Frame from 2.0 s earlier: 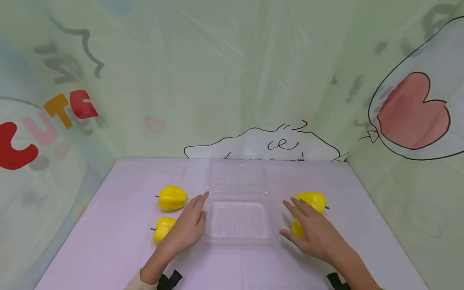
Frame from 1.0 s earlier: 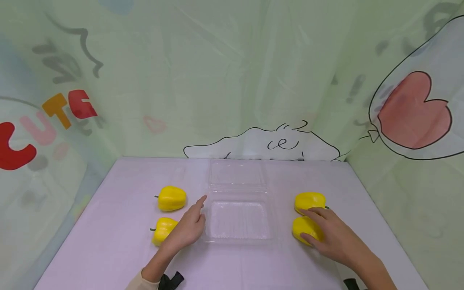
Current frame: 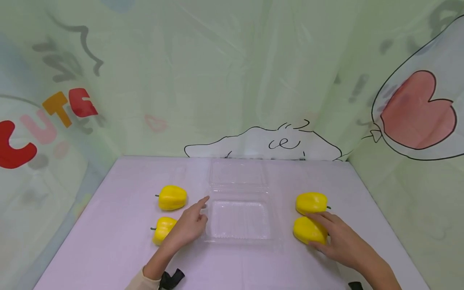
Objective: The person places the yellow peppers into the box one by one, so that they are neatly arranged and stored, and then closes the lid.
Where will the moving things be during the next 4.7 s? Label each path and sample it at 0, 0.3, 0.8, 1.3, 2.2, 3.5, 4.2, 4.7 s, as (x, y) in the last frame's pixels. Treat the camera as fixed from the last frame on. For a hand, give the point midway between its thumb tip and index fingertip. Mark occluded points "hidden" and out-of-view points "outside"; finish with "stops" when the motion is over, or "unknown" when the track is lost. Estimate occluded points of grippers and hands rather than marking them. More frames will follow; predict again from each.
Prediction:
yellow bell pepper: (310, 230) (310, 231) (310, 230) (310, 229) (307, 221) (282, 213) (270, 215) (264, 219)

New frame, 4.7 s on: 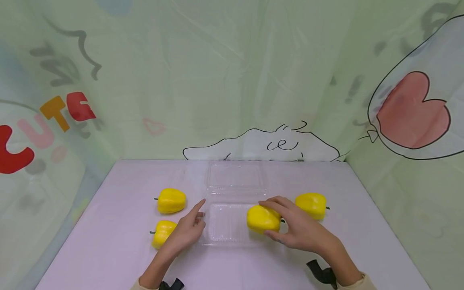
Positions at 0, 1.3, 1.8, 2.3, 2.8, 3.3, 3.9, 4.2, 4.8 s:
yellow bell pepper: (264, 220) (256, 226) stops
right hand: (272, 218) (265, 225) (262, 226) (261, 226) (261, 226) (261, 226) (271, 218) (283, 209) (309, 199)

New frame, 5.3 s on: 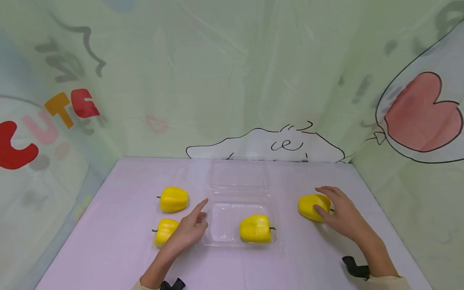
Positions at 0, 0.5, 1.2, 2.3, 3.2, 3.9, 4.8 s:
yellow bell pepper: (314, 208) (314, 208) (314, 207) (315, 207) (313, 207) (309, 203) (294, 199)
right hand: (324, 200) (325, 201) (324, 204) (325, 204) (324, 204) (320, 200) (306, 197)

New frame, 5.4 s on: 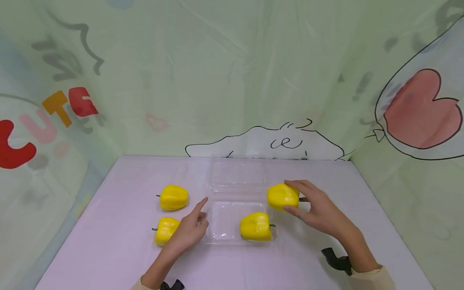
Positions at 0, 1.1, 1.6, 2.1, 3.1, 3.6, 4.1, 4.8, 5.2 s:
yellow bell pepper: (283, 197) (266, 195) (259, 196) (257, 199) stops
right hand: (294, 195) (277, 193) (271, 194) (268, 197) stops

